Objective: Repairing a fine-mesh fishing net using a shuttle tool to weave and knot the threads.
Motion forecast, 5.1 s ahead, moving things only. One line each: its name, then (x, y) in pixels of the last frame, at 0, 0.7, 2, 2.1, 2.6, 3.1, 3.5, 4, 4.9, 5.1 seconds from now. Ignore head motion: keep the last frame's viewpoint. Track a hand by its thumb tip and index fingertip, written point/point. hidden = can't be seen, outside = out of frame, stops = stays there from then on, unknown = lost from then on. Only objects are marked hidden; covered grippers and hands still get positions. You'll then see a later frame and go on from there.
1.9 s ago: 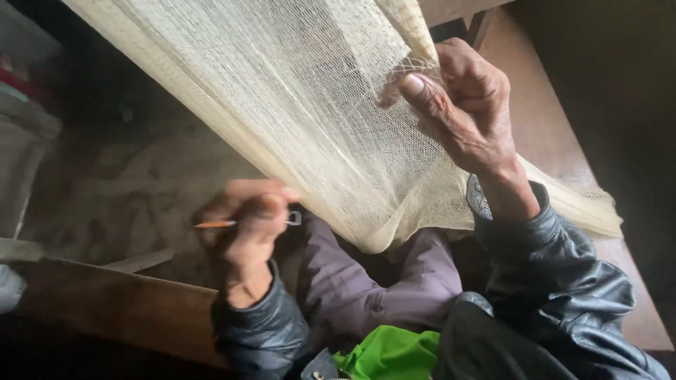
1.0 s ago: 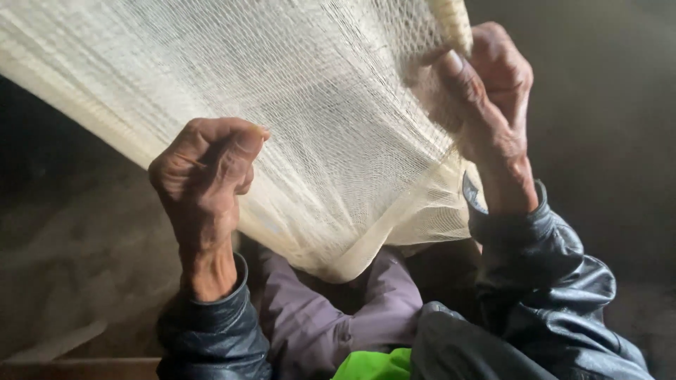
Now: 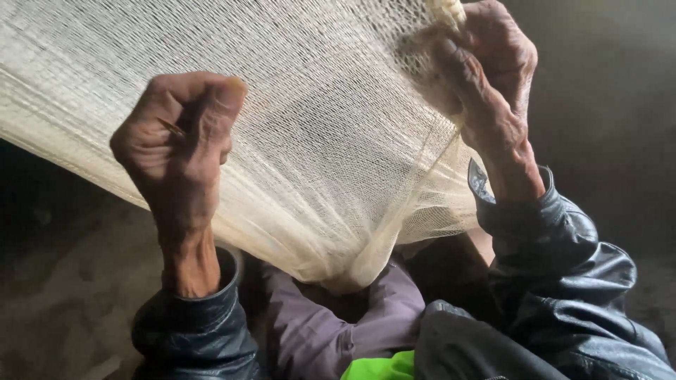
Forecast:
cream fine-mesh fishing net: (317, 121) (245, 169) (256, 182) (266, 183) (278, 179) (281, 179) stops
slim orange netting shuttle: (182, 133) hidden (133, 231) (133, 233) (117, 248) (125, 252) (128, 250) (126, 249) stops
left hand: (230, 91)/(225, 101) (144, 148)/(162, 150) (172, 191)/(171, 210) (170, 191)/(169, 211) (161, 208)/(158, 224) (169, 213)/(165, 226) (173, 212)/(167, 227) (168, 211)/(166, 224) (164, 212)/(160, 220) (157, 217)/(159, 216)
right hand: (441, 47)/(433, 33) (296, 121)/(299, 121) (301, 141)/(311, 122) (315, 165)/(332, 137) (269, 249)/(258, 235) (251, 199)/(205, 212) (236, 175)/(226, 186) (238, 197)/(217, 219) (223, 209)/(219, 223) (227, 204)/(220, 219)

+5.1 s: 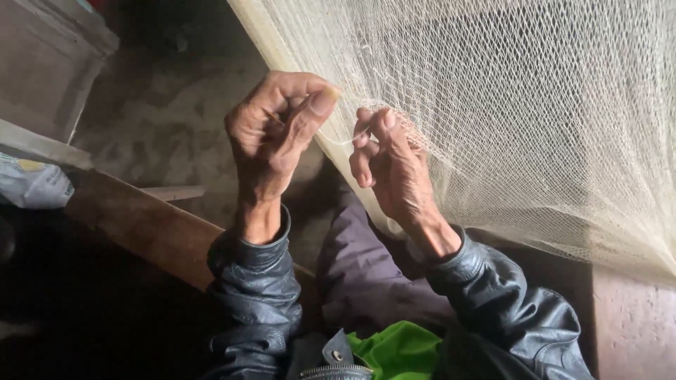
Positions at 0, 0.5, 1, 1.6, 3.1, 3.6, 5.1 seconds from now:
slim orange netting shuttle: (281, 120) (246, 135) (214, 103) (209, 90) (245, 92) (268, 80) (338, 59)
left hand: (327, 101)/(326, 100) (304, 123)/(297, 129) (263, 72)/(260, 82) (251, 53)/(250, 58) (251, 62)/(262, 91) (245, 32)/(277, 60) (384, 36)/(385, 26)
right hand: (389, 117)/(369, 128) (410, 110)/(378, 118) (415, 104)/(354, 123) (435, 108)/(374, 132) (448, 102)/(394, 147) (429, 109)/(379, 152) (434, 132)/(385, 175)

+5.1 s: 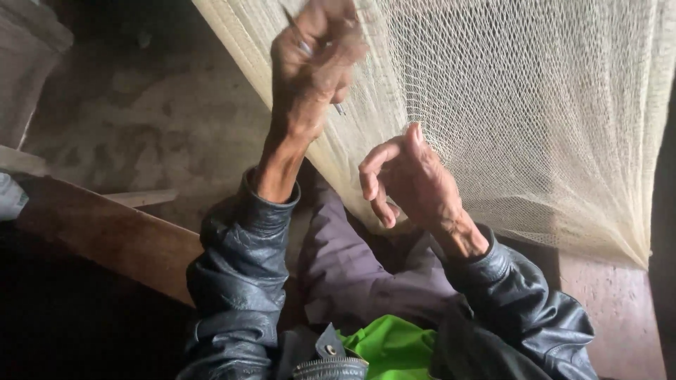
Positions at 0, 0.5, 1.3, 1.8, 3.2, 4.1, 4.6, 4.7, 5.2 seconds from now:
cream fine-mesh fishing net: (459, 111) (456, 110) (448, 113) (452, 112) (419, 125) (369, 129) (365, 127) (392, 121) (420, 111)
slim orange netting shuttle: (313, 59) (326, 59) (257, 131) (311, 48) (210, 176) (153, 196) (161, 199) (176, 196) (219, 176)
left hand: (358, 36)/(359, 26) (371, 38)/(371, 43) (313, 101)/(317, 82) (347, 43)/(349, 49) (228, 126)/(224, 132) (160, 141)/(169, 150) (173, 146)/(182, 152) (194, 145)/(195, 151) (245, 127)/(239, 128)
right hand: (411, 132)/(364, 176) (423, 138)/(374, 180) (408, 135)/(362, 114) (402, 150)/(347, 152) (371, 132)/(328, 128) (341, 169)/(292, 203) (416, 90)/(489, 46) (440, 75)/(450, 84) (572, 113)/(574, 124)

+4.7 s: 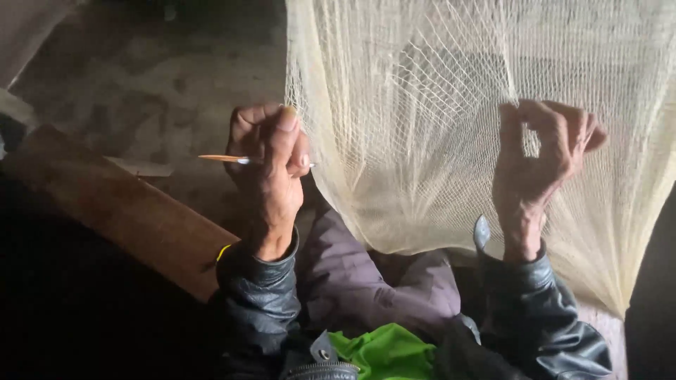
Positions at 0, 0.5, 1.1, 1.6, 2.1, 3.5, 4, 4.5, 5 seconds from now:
cream fine-mesh fishing net: (470, 132) (511, 126) (499, 130) (501, 134) (512, 129) (511, 138) (520, 137) (524, 139) (531, 139)
slim orange netting shuttle: (255, 160) (304, 150) (296, 158) (308, 166) (311, 168) (333, 163) (327, 166) (324, 166) (331, 183)
left hand: (288, 115)/(281, 121) (342, 107)/(331, 108) (334, 115)/(329, 120) (350, 129)/(345, 133) (357, 132)/(349, 136) (383, 130)/(373, 132) (373, 132)/(366, 137) (371, 134)/(364, 137) (379, 149)/(372, 150)
right hand: (507, 101)/(515, 112) (641, 155)/(638, 165) (561, 146)/(574, 146) (569, 130)/(564, 141) (540, 138)/(556, 139) (455, 98)/(468, 98) (458, 102)/(466, 101) (448, 110)/(473, 96) (449, 107)/(481, 97)

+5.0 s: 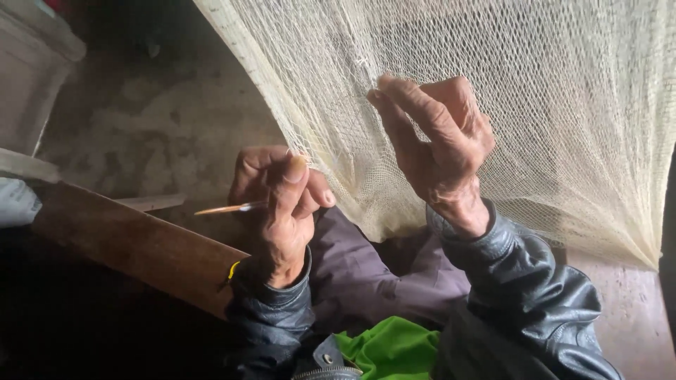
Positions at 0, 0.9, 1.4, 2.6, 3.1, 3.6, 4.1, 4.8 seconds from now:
cream fine-mesh fishing net: (454, 116) (463, 116) (447, 112) (438, 109) (435, 111) (456, 111) stops
slim orange netting shuttle: (254, 206) (249, 196) (262, 180) (265, 180) (266, 178) (275, 186) (289, 186) (335, 189)
left hand: (295, 162)/(294, 162) (286, 153)/(286, 155) (297, 135)/(298, 138) (305, 139)/(301, 139) (309, 139)/(303, 139) (319, 147)/(327, 155) (335, 151)/(340, 149) (392, 158)/(405, 186)
right hand: (374, 97)/(391, 83) (412, 73)/(427, 53) (448, 42)/outside (415, 65)/(465, 26) (427, 57)/(439, 46) (368, 94)/(389, 89) (387, 69)/(399, 55) (368, 96)/(388, 83)

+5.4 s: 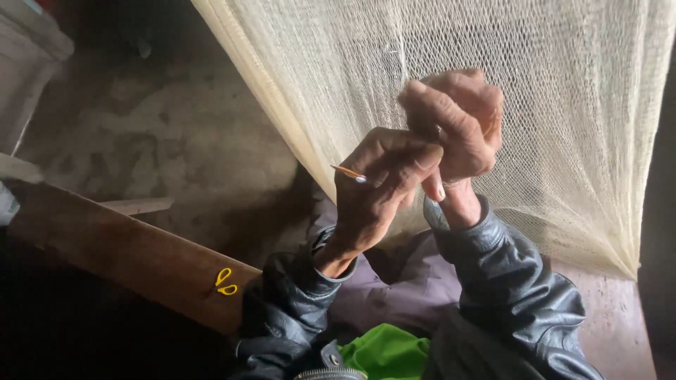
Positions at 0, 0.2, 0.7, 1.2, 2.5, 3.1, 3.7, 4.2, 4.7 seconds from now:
cream fine-mesh fishing net: (444, 116) (450, 114) (458, 112) (459, 118) (461, 113) stops
slim orange netting shuttle: (365, 180) (357, 183) (307, 186) (271, 146) (329, 88) (330, 88) (354, 79) (389, 62) hidden
left hand: (433, 152)/(440, 183) (398, 148)/(439, 161) (283, 143)/(339, 159) (272, 136)/(284, 150) (344, 87)/(339, 74) (340, 93)/(339, 80) (356, 77)/(346, 53) (349, 180)/(381, 54) (283, 115)/(298, 104)
right hand: (408, 103)/(420, 85) (422, 148)/(436, 79) (398, 113)/(413, 100) (368, 107)/(411, 128) (375, 114)/(387, 111) (376, 115)/(390, 111) (382, 116)/(389, 111) (376, 114)/(394, 112) (374, 107)/(394, 101)

